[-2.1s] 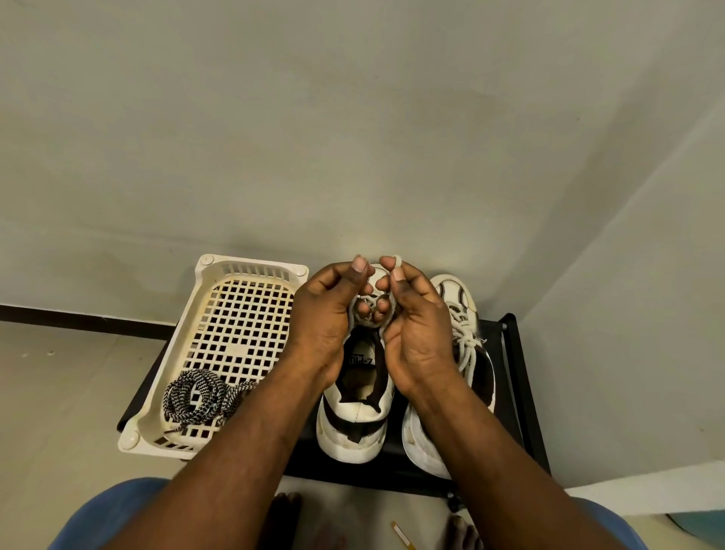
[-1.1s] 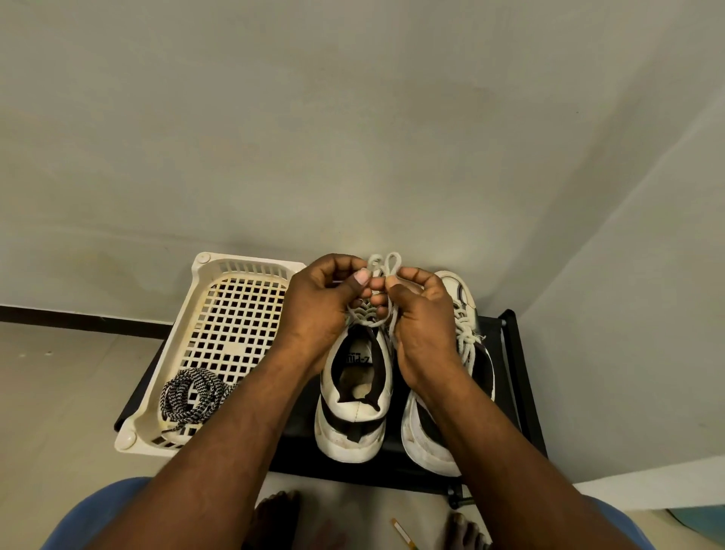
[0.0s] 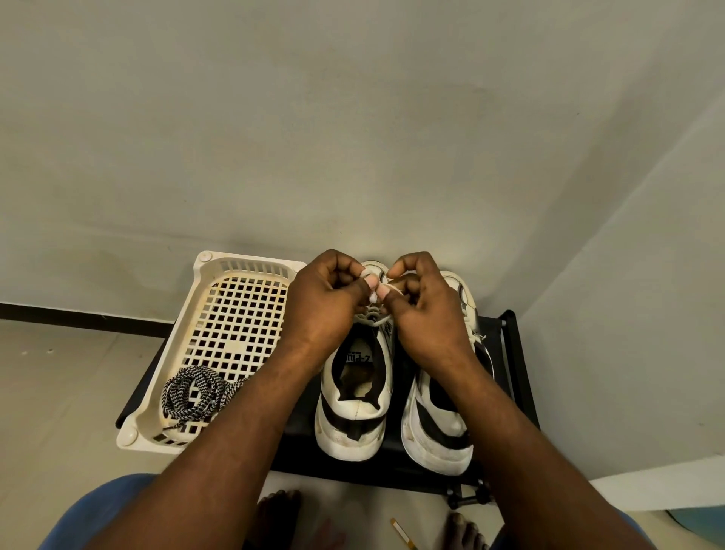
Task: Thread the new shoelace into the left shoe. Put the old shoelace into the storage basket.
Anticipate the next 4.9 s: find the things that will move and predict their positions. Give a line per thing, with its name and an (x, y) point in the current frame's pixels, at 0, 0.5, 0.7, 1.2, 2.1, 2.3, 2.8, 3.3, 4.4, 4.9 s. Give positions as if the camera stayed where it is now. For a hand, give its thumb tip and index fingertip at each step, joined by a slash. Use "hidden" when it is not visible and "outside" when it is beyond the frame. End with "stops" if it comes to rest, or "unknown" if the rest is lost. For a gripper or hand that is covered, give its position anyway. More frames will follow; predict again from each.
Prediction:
white shoelace: (376, 294) (369, 291) (368, 309) stops
small round orange container: hidden hidden hidden hidden (186, 503) (186, 503) (186, 503) (186, 503) (235, 491) (264, 502)
left hand: (370, 278)/(365, 272) (353, 271)/(357, 280) (334, 295)/(324, 300) (336, 288)/(335, 297) (333, 401)/(340, 402) (321, 437)/(321, 428) (229, 522)/(222, 519) outside (247, 508)/(238, 484) (272, 535)/(271, 520)
right hand: (383, 286)/(386, 274) (381, 278)/(382, 271) (415, 281)/(414, 278) (401, 311)/(401, 308) (352, 409)/(344, 396) (334, 436)/(331, 427) (232, 537)/(229, 510) (253, 539)/(255, 519) (371, 547)/(376, 534) outside/(379, 522)

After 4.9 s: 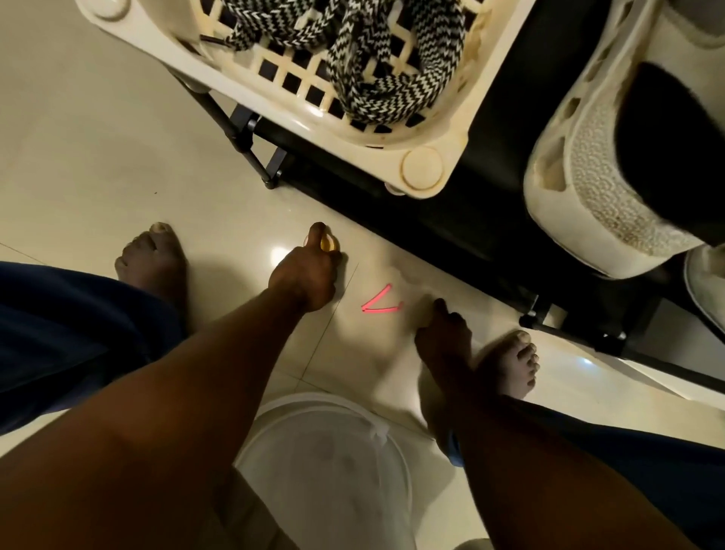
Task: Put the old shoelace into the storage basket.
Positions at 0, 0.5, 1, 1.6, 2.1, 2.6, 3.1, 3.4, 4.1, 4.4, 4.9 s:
small gray tape roll: hidden hidden (327, 278) (181, 396) hidden outside outside outside outside outside outside
small round orange container: (326, 243) (326, 241) (319, 243) (300, 104) outside outside outside outside outside outside outside
pink V-shaped clip: (378, 303) (378, 281) (375, 271) (279, 279) outside outside outside outside outside outside outside
short yellow pencil with green end: hidden hidden hidden (330, 430) hidden hidden outside outside outside outside outside
left hand: (330, 275)/(330, 262) (334, 272)/(332, 254) (327, 293)/(326, 268) (210, 416)/(262, 337) outside outside outside outside outside outside outside
right hand: (427, 329)/(438, 306) (371, 285)/(394, 280) (375, 280)/(391, 275) (291, 337)/(326, 302) outside outside outside outside outside outside outside

